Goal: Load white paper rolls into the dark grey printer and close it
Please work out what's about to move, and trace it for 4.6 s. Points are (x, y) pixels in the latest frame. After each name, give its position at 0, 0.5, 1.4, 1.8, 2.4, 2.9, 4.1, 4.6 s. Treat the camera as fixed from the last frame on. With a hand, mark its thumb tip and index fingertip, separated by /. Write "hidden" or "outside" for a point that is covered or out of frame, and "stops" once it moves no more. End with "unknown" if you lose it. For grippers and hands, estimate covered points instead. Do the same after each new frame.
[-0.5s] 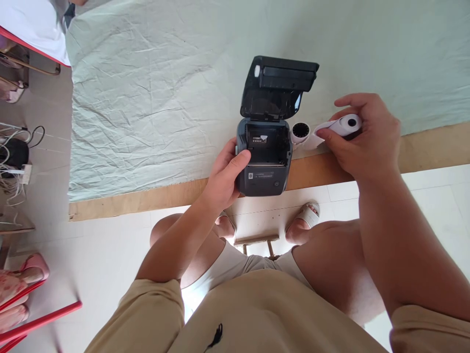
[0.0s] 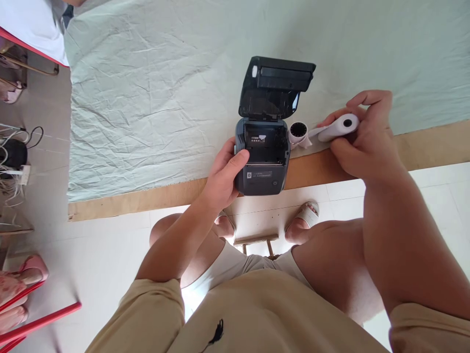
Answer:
white paper roll: (340, 126) (336, 132) (296, 143) (271, 144) (262, 153) (269, 161) hidden hidden
left hand: (252, 146)/(253, 142) (248, 145)/(253, 141) (248, 144)/(253, 142) (251, 148)/(254, 143) (249, 145)/(255, 144) (262, 185)/(246, 126) (258, 163)/(256, 140) (232, 138)/(253, 138)
right hand: (324, 148)/(339, 110) (314, 140)/(314, 132) (292, 147)/(309, 158) (275, 143)/(281, 159) (279, 153)/(266, 168) (301, 145)/(309, 108) unknown

